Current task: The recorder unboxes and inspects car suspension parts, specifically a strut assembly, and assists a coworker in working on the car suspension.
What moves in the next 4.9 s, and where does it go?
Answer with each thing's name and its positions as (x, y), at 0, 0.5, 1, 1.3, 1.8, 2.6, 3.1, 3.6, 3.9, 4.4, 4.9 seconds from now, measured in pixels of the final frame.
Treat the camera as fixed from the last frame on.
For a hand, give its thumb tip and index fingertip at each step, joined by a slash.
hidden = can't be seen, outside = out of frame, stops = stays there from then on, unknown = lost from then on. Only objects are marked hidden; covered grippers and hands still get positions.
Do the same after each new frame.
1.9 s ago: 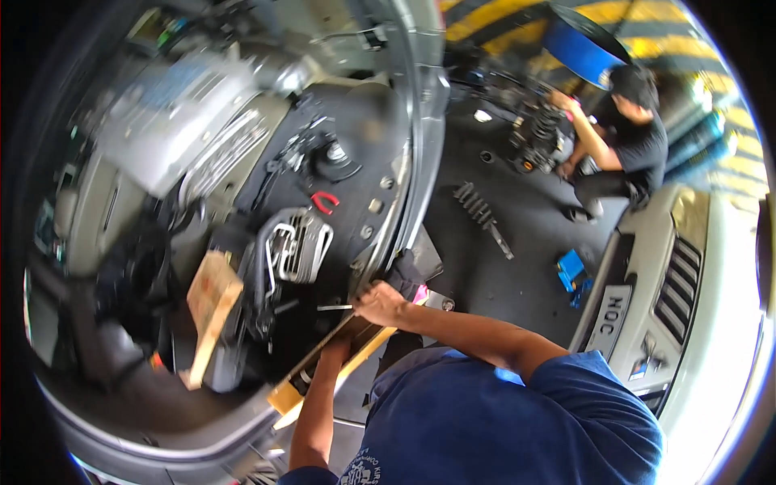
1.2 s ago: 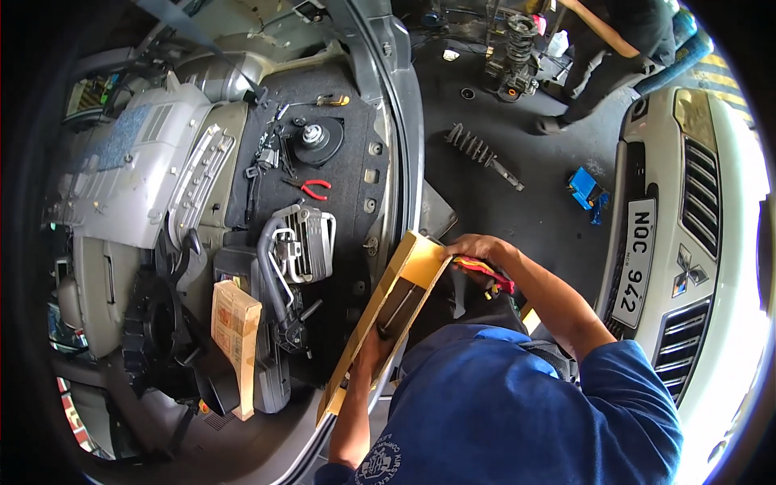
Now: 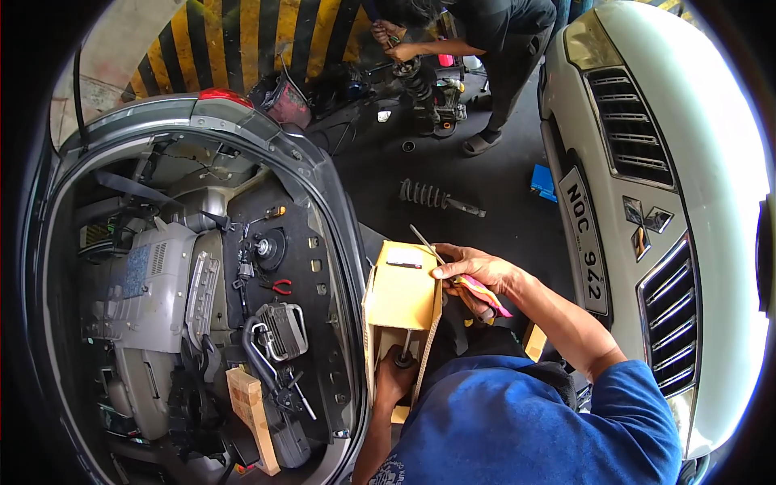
long yellow cardboard box: (401, 318) (412, 326) (396, 374) (404, 379) (446, 357) (410, 374) (369, 414) (395, 400) (395, 400) hidden hidden
new black shock absorber with chrome rod: (404, 360) (414, 351) (429, 374) (370, 400) (349, 406) (374, 438) (385, 452) (383, 405) (386, 362) (401, 291) (371, 230)
screwdriver and red-handled tools bunch: (473, 291) (454, 281) (544, 307) (542, 320) (580, 319) (491, 362) (459, 385) (523, 337) (542, 324) (554, 313) (531, 266)
left hand: (415, 360)/(407, 355) (435, 349)/(425, 342) (437, 373)/(430, 366) (387, 392)/(378, 391) (360, 398)/(351, 397) (380, 429)/(374, 430) (389, 442)/(384, 443) (393, 396)/(386, 396) (400, 353)/(393, 353) (416, 288)/(410, 286) (383, 225)/(377, 221)
right hand: (435, 273)/(426, 254) (444, 324)/(462, 284) (503, 288)/(518, 285) (509, 295)/(524, 293) (546, 287)/(557, 282) (466, 357)/(475, 349) (430, 390)/(432, 377) (493, 318)/(502, 314) (518, 298)/(524, 297) (536, 281)/(543, 285) (509, 238)/(516, 245)

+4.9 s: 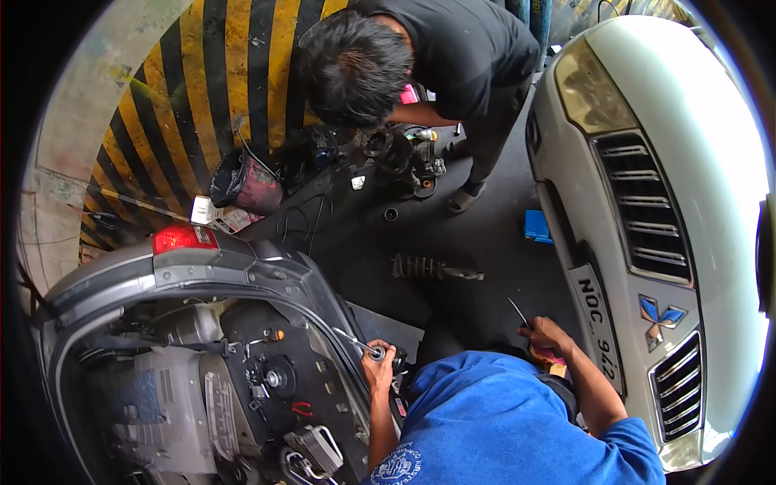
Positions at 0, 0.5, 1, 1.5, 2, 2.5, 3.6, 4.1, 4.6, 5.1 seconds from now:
new black shock absorber with chrome rod: (381, 354) (340, 314) (336, 314) (350, 304) (355, 295) (312, 251) (278, 150) (299, 152) (320, 142) (308, 138)
screwdriver and red-handled tools bunch: (544, 352) (508, 307) (527, 336) (521, 335) (470, 308) (377, 259) (291, 159) (309, 152) (320, 135) (305, 135)
left hand: (392, 346)/(385, 344) (352, 308)/(344, 305) (349, 305)/(341, 302) (362, 297)/(354, 292) (368, 288)/(360, 285) (322, 241)/(315, 240) (251, 181)/(247, 191) (186, 191)/(181, 192) (144, 169)/(140, 171) (147, 170)/(145, 168)
right hand: (520, 331)/(527, 331) (479, 286)/(489, 288) (503, 312)/(513, 315) (499, 312)/(501, 312) (439, 295)/(448, 292) (348, 245)/(355, 243) (275, 160)/(279, 162) (298, 155)/(301, 158) (319, 142)/(321, 145) (307, 140)/(308, 143)

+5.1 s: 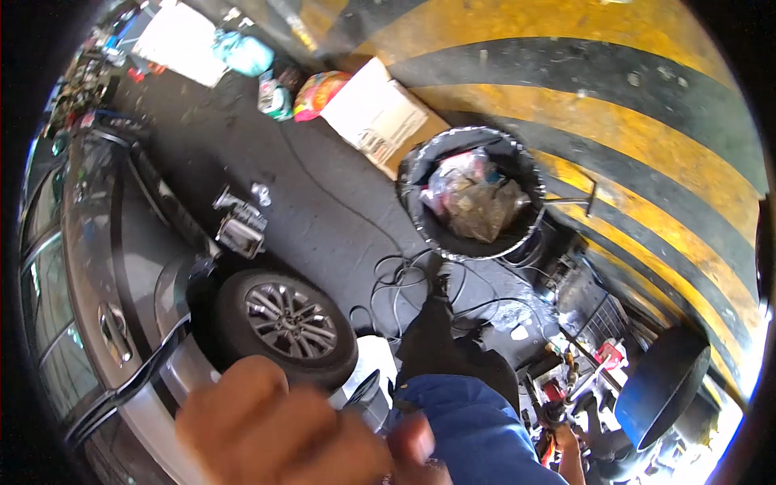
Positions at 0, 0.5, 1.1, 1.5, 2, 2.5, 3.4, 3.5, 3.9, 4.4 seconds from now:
new black shock absorber with chrome rod: (554, 412) (536, 415) (515, 417) (532, 442) (498, 469) outside outside outside outside outside
screwdriver and red-handled tools bunch: (547, 449) (521, 446) (491, 442) (494, 456) (469, 471) outside outside outside outside outside
left hand: (396, 391)/(398, 407) (685, 320)/(662, 278) (661, 366)/(663, 356) (536, 429)/(539, 418) (538, 434)/(543, 423) (524, 472)/(528, 463) outside/(522, 476) outside/(516, 474) (480, 483)/(483, 472) outside/(467, 480)
right hand: (548, 425)/(545, 424) (568, 376)/(565, 374) (508, 421)/(508, 414) (522, 444)/(523, 436) (495, 467)/(498, 463) outside outside outside outside outside

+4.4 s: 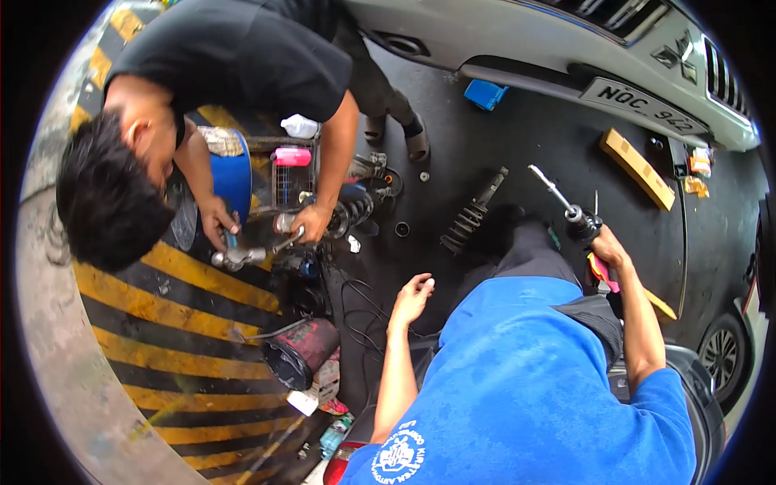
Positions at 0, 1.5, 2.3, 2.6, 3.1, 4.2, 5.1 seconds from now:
new black shock absorber with chrome rod: (581, 224) (529, 167) (500, 163) (484, 170) (451, 186) (463, 185) (460, 187)
screwdriver and red-handled tools bunch: (600, 270) (572, 158) (532, 150) (514, 156) (479, 175) stops
left hand: (433, 282)/(430, 276) (615, 259)/(613, 273) (519, 199)/(516, 204) (485, 187)/(473, 187) (454, 182)/(448, 187) (465, 183)/(455, 186) (464, 182)/(453, 188)
right hand: (580, 233)/(577, 229) (547, 157)/(539, 160) (508, 160)/(500, 160) (491, 171)/(483, 170) (459, 188)/(455, 189) (469, 187)/(465, 191) (469, 187)/(465, 189)

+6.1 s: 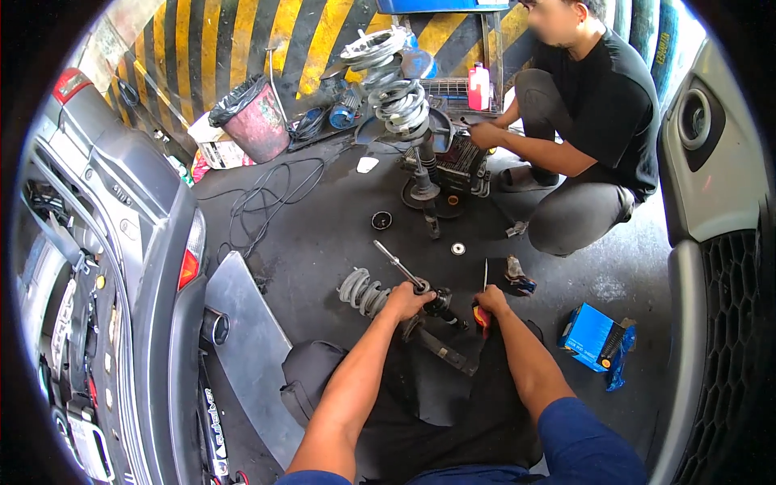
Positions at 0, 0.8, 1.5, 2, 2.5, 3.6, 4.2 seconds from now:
new black shock absorber with chrome rod: (429, 295) (440, 300) (436, 300) (448, 297) (449, 292) (480, 262) (479, 257)
screwdriver and red-handled tools bunch: (481, 314) (476, 323) (464, 331) (472, 329) (470, 327) (485, 312) (476, 309)
worn dark shock absorber: (424, 189) (424, 189) (424, 189) (424, 189) (424, 189) (425, 192) (428, 211)
left hand: (434, 294)/(424, 292) (443, 300)/(434, 290) (430, 289)/(413, 274) (333, 118)/(330, 65) (320, 147)/(319, 111) (438, 212)/(419, 207) (443, 222)/(431, 226)
right hand: (473, 296)/(478, 296) (459, 313)/(463, 299) (441, 327)/(441, 310) (449, 325)/(442, 312) (446, 323)/(443, 312) (469, 292)/(475, 288) (464, 287)/(474, 277)

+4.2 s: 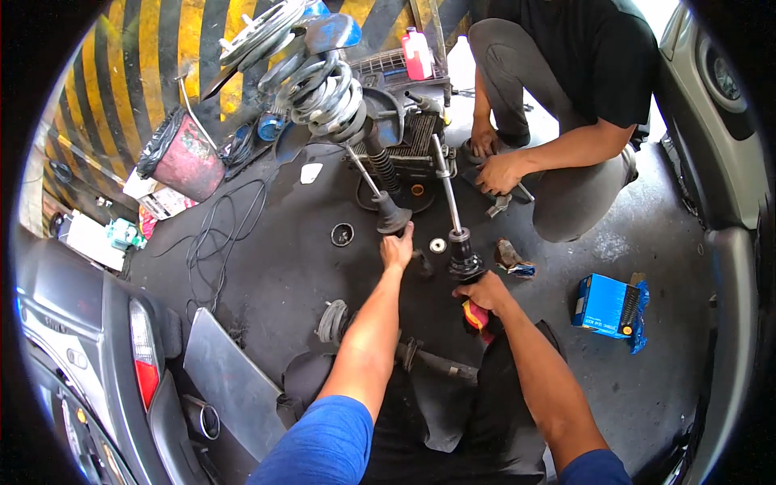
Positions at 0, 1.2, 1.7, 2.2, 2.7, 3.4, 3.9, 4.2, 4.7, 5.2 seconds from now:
new black shock absorber with chrome rod: (463, 255) (430, 263) (427, 262) (453, 251) (435, 243) (432, 206) (415, 203) (414, 196) (385, 183) (398, 178)
screwdriver and red-handled tools bunch: (475, 314) (451, 313) (451, 310) (472, 304) (454, 293) (451, 257) (433, 247) (430, 236) (409, 208) (415, 209)
dusty strut with gray coil spring: (401, 349) (401, 349) (401, 349) (402, 303) (422, 281) stops
worn dark shock absorber: (392, 218) (414, 239) stops
left hand: (411, 223)/(398, 228) (315, 114)/(279, 92) (311, 103)/(278, 83) (412, 300)/(375, 304) (353, 210)/(343, 218) (316, 104)/(293, 85) (318, 104)/(294, 85) (312, 113)/(296, 89) (305, 109)/(281, 89) (319, 116)/(293, 88)
right hand: (456, 295)/(463, 278) (433, 297)/(445, 284) (433, 293)/(448, 281) (456, 282)/(470, 272) (452, 267)/(463, 256) (442, 232)/(452, 222) (422, 222)/(431, 213) (417, 210)/(425, 200) (396, 187)/(401, 173) (402, 189)/(405, 187)

